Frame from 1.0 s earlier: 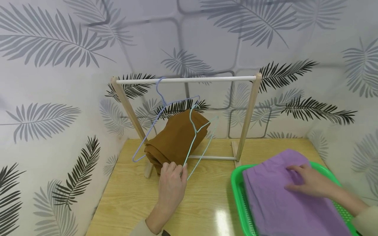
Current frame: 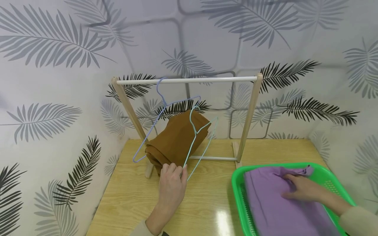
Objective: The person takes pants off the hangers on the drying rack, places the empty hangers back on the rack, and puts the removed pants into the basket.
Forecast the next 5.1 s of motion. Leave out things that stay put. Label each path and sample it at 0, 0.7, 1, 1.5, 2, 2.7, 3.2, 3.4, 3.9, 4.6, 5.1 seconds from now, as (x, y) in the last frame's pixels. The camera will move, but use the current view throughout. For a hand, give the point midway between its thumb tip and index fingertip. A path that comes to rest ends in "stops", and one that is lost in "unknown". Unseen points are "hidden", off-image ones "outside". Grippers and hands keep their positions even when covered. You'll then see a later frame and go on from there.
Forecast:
right hand: (276, 180) (272, 183) (272, 183) (263, 184) (254, 192) (255, 200) (255, 202) (254, 202) (257, 196) (284, 195) (291, 204)

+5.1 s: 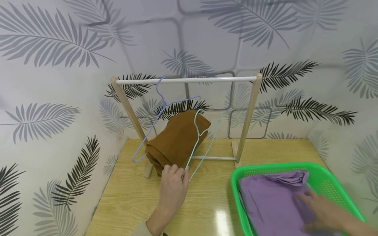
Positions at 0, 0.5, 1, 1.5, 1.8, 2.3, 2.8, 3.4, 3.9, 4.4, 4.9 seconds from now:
right hand: (290, 203) (287, 208) (284, 208) (285, 208) (283, 202) (271, 185) (262, 160) (256, 142) (250, 128) (245, 122) (244, 121)

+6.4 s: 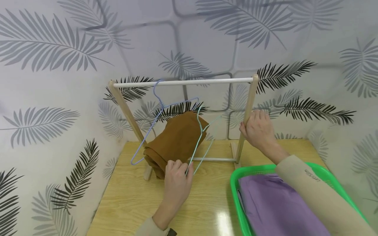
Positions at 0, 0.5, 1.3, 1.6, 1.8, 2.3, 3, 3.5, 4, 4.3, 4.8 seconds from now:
mint green wire hanger: (206, 138) (213, 129) (221, 118) (224, 112) (227, 110) (225, 113) (225, 116) (224, 117) stops
left hand: (191, 167) (197, 160) (200, 146) (202, 141) (204, 138) (205, 138) (206, 140) (208, 140) (203, 138) (189, 138) (168, 132)

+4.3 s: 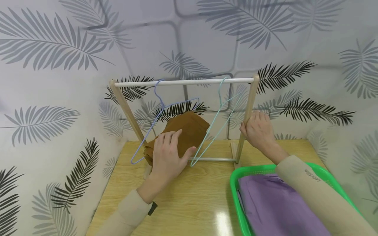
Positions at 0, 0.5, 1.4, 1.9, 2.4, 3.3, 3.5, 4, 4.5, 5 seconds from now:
brown folded pants: (182, 138) (182, 138) (182, 138) (182, 138) (178, 144) (180, 145) (179, 146) (178, 148) (181, 148) (182, 149)
left hand: (189, 137) (168, 131) (158, 130) (158, 138) (158, 140) (155, 138) stops

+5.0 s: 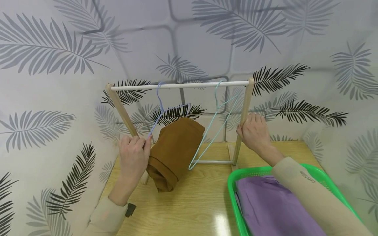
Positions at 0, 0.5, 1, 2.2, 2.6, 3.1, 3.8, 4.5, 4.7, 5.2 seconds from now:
blue wire hanger: (165, 122) (164, 121) (162, 118) (170, 136) (173, 141) (178, 147) stops
brown folded pants: (175, 153) (175, 152) (174, 150) (179, 167) (183, 172) (187, 177) stops
left hand: (152, 140) (150, 140) (149, 140) (155, 158) (159, 163) (163, 166) (164, 169) stops
right hand: (240, 123) (240, 123) (240, 123) (240, 123) (241, 124) (239, 125) (238, 137) (226, 157) (222, 161) (216, 165)

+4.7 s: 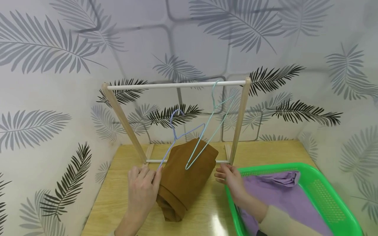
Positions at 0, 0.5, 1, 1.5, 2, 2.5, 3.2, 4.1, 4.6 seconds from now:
blue wire hanger: (177, 147) (176, 147) (179, 147) (180, 147) (181, 149) (181, 150) (182, 155) (182, 159) (182, 161)
brown folded pants: (185, 178) (185, 178) (189, 178) (190, 179) (192, 180) (194, 182) (197, 185) (201, 185) (204, 182)
left hand: (162, 169) (162, 169) (165, 169) (166, 169) (167, 171) (167, 172) (170, 176) (172, 178) (172, 180)
right hand: (220, 161) (213, 165) (207, 162) (205, 159) (204, 159) (207, 161) (209, 161) (211, 163) (213, 160)

